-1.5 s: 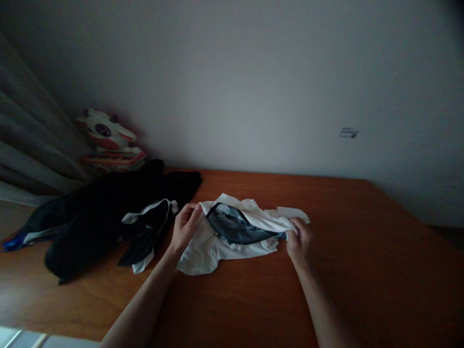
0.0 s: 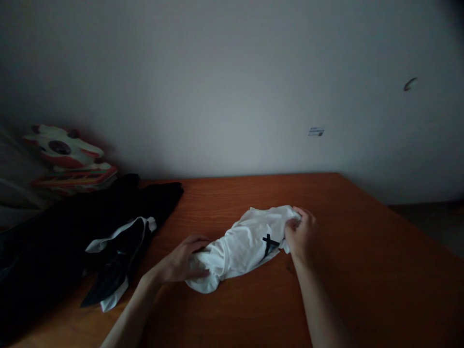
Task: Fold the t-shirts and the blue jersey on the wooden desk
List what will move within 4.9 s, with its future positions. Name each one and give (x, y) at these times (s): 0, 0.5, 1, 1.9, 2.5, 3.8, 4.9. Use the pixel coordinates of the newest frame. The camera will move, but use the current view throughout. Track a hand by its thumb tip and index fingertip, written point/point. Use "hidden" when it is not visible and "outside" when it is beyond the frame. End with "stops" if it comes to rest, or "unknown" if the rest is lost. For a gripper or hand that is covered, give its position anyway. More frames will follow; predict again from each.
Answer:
white t-shirt with dark photo print: (245, 244) (230, 239) (244, 239) (232, 237) (233, 244) (234, 256) (234, 270)
left hand: (206, 274)/(213, 251) (170, 216)/(175, 220) (205, 240)/(199, 237) (204, 232)/(202, 221) (168, 221)/(173, 222) (178, 241)/(185, 236) (144, 238)/(171, 251)
right hand: (292, 218)/(296, 208) (244, 230)/(241, 232) (258, 200)/(252, 200) (246, 228)/(254, 221) (269, 233)/(263, 241) (250, 242)/(247, 241) (226, 252)/(229, 252)

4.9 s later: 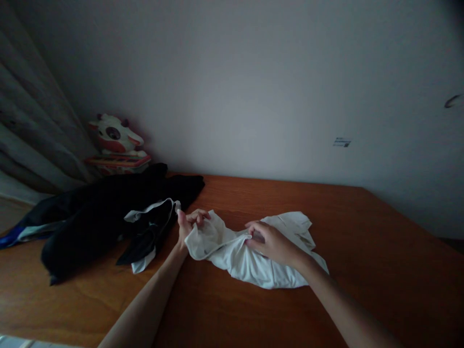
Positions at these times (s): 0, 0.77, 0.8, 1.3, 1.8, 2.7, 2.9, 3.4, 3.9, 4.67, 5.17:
white t-shirt with dark photo print: (254, 255) (252, 236) (252, 237) (257, 256) (250, 216) (255, 220) (255, 221) (253, 223) (255, 225) (251, 245) (252, 245)
right hand: (247, 238)/(249, 239) (281, 245)/(279, 234) (281, 241)/(280, 236) (281, 237)/(277, 224) (290, 200)/(290, 200) (309, 215)/(304, 218) (330, 212)/(323, 208) (301, 222)/(299, 219) (296, 231)/(300, 219) (353, 283)/(344, 273) (323, 294)/(318, 299)

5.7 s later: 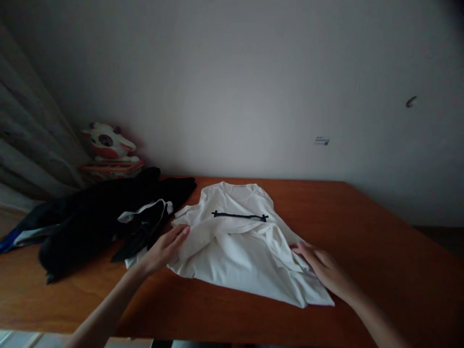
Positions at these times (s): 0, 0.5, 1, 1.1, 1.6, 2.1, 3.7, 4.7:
left hand: (193, 239)/(194, 241) (211, 246)/(208, 219) (199, 281)/(208, 279) (211, 261)/(214, 263) (212, 222)/(212, 216) (210, 224)/(211, 221) (177, 212)/(176, 209) (187, 222)/(187, 212)
right hand: (300, 242)/(291, 252) (271, 278)/(266, 278) (302, 241)/(302, 237) (297, 236)/(301, 235) (263, 234)/(263, 239) (274, 215)/(276, 221) (303, 225)/(303, 216) (314, 234)/(311, 226)

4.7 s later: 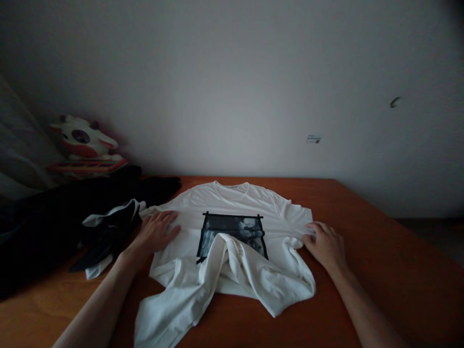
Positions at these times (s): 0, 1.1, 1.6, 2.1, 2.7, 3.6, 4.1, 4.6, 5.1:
white t-shirt with dark photo print: (232, 247) (236, 248) (237, 247) (243, 255) stops
left hand: (178, 226)/(178, 215) (180, 237)/(179, 238) (156, 298)/(174, 274) unknown
right hand: (309, 233)/(305, 225) (308, 249)/(303, 243) (298, 295)/(291, 291) (309, 259)/(305, 259) (278, 239)/(278, 224) (296, 210)/(306, 206) (269, 207)/(271, 201) (255, 195)/(254, 188) (256, 198)/(261, 192)

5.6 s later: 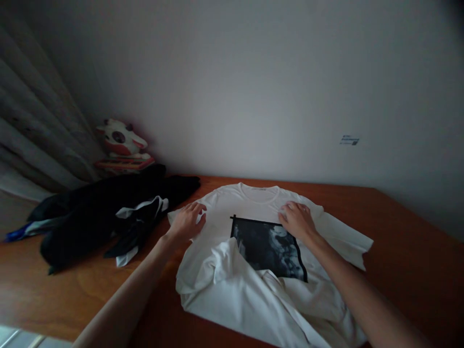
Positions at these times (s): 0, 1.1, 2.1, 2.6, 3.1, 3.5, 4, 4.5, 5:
left hand: (204, 214)/(207, 211) (185, 216)/(176, 215) (206, 234)/(208, 219) (211, 243)/(211, 240) (209, 232)/(214, 231) (215, 213)/(222, 206) (221, 204)/(223, 198) (218, 231)/(221, 218) (230, 216)/(230, 206)
right hand: (279, 213)/(279, 211) (207, 246)/(206, 249) (231, 220)/(230, 214) (237, 217)/(237, 214) (244, 224)/(241, 218) (241, 223)/(240, 220) (244, 223)/(242, 215) (210, 258)/(215, 247) (246, 222)/(245, 213)

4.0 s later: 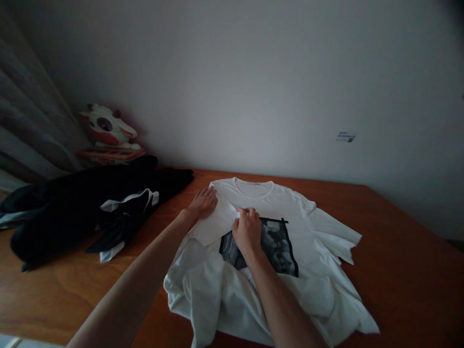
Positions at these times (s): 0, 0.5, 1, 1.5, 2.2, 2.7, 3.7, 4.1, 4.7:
white t-shirt with dark photo print: (267, 256) (265, 257) (267, 256) (265, 256) (264, 254) (255, 255) stops
left hand: (215, 199)/(217, 192) (210, 225)/(214, 212) (224, 211)/(224, 200) (226, 215)/(226, 204) (232, 225)/(234, 210) (234, 222)/(234, 208) (233, 226)/(238, 224) (247, 219)/(247, 219) (265, 211)/(263, 210)
right hand: (237, 218)/(235, 210) (201, 253)/(206, 242) (239, 217)/(239, 208) (242, 218)/(242, 211) (239, 208)/(239, 203) (338, 221)/(345, 218) (303, 221)/(301, 221) (292, 231)/(297, 238) (301, 226)/(301, 230)

